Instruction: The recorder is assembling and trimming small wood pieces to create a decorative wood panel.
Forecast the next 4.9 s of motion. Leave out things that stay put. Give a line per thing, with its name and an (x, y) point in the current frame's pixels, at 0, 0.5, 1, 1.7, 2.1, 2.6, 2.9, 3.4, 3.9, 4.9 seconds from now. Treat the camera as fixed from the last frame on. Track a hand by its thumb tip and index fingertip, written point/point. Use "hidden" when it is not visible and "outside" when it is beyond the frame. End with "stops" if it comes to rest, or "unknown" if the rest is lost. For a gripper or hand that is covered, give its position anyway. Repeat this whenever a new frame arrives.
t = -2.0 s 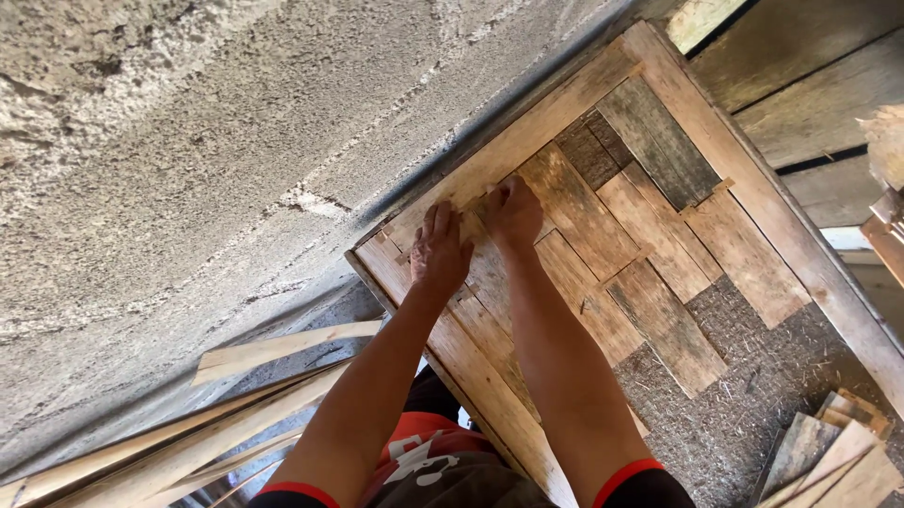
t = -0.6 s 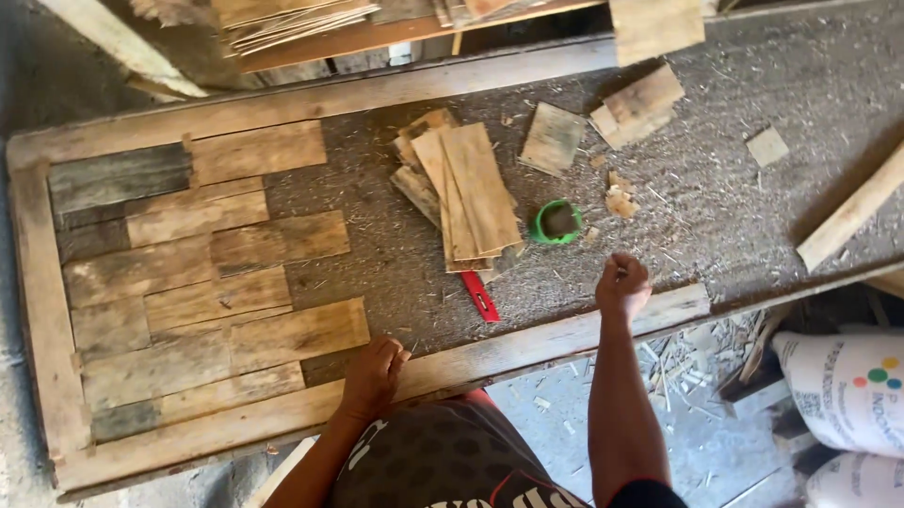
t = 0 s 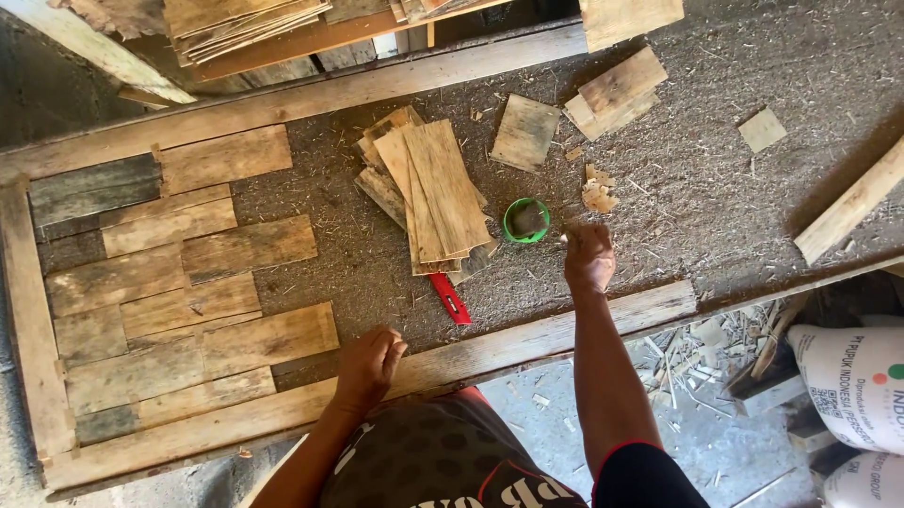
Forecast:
small piece of brown paper tape: (572, 226) (530, 271) (528, 251) (527, 223) (529, 230) (532, 226) (529, 227) (525, 224) (522, 228) (281, 283)
left hand: (403, 342)/(397, 346) (522, 256)/(524, 270) (520, 244)/(521, 243) (521, 226)/(496, 228) (525, 224)/(499, 246) (510, 214)/(497, 225) (522, 223)/(501, 201) (514, 226)/(499, 213) (515, 228)/(500, 217) (210, 342)/(203, 337)
right hand: (572, 228)/(567, 232) (546, 265)/(545, 265) (538, 255)/(535, 251) (536, 225)/(556, 219) (530, 229)/(552, 223) (546, 227)/(565, 215) (543, 224)/(558, 209) (545, 219)/(554, 209) (544, 221)/(544, 218) (283, 275)/(292, 276)

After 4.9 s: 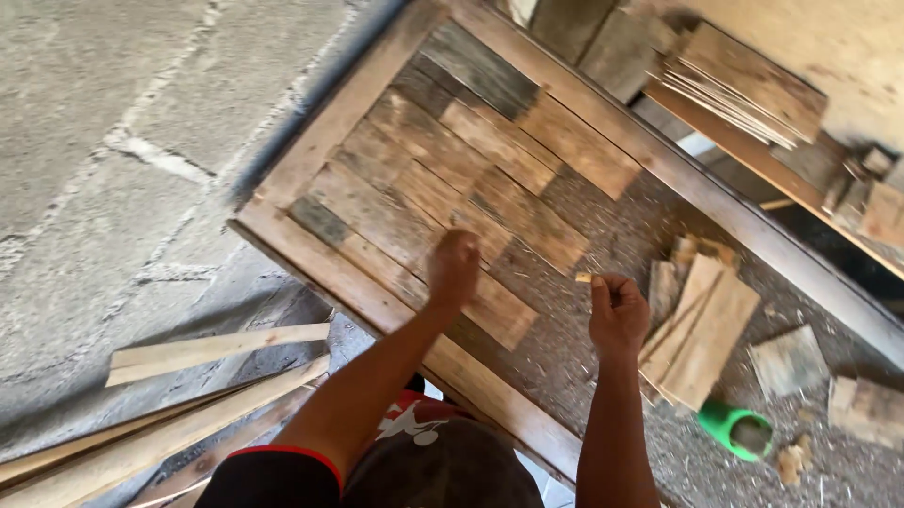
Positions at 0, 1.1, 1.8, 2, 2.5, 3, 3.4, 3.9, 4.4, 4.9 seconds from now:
small piece of brown paper tape: (583, 278) (430, 139) (382, 103) (382, 105) (380, 101) hidden hidden hidden hidden hidden
left hand: (475, 247)/(474, 237) (389, 136)/(383, 106) (354, 129)/(364, 83) (351, 124)/(372, 95) (353, 126)/(382, 98) (356, 130)/(382, 104) (356, 126)/(382, 100) (352, 123)/(365, 71) (354, 128)/(381, 97) (362, 131)/(383, 96)
right hand: (598, 278)/(597, 282) (438, 133)/(440, 131) (389, 101)/(391, 104) (390, 100)/(392, 102) (390, 94)/(385, 94) (394, 89)/(401, 93) (381, 84)/(397, 83) (377, 90)/(401, 81) (384, 72)/(402, 72) (391, 91)/(408, 78)

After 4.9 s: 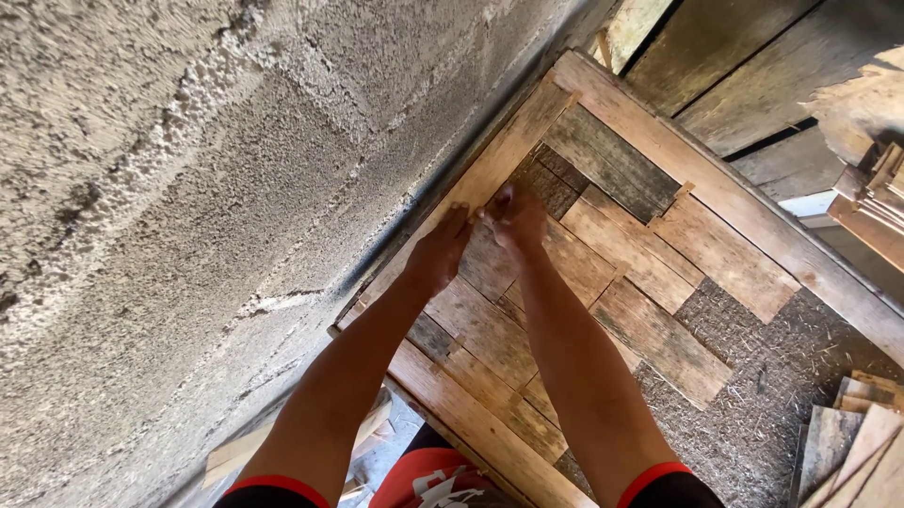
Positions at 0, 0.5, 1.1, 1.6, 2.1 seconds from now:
left hand: (446, 248)/(471, 214) (444, 245)/(467, 195) (453, 241)/(473, 207) (479, 263)/(482, 221) outside/(664, 485)
right hand: (482, 214)/(501, 199) (480, 216)/(507, 198) (508, 303)/(509, 301) outside outside

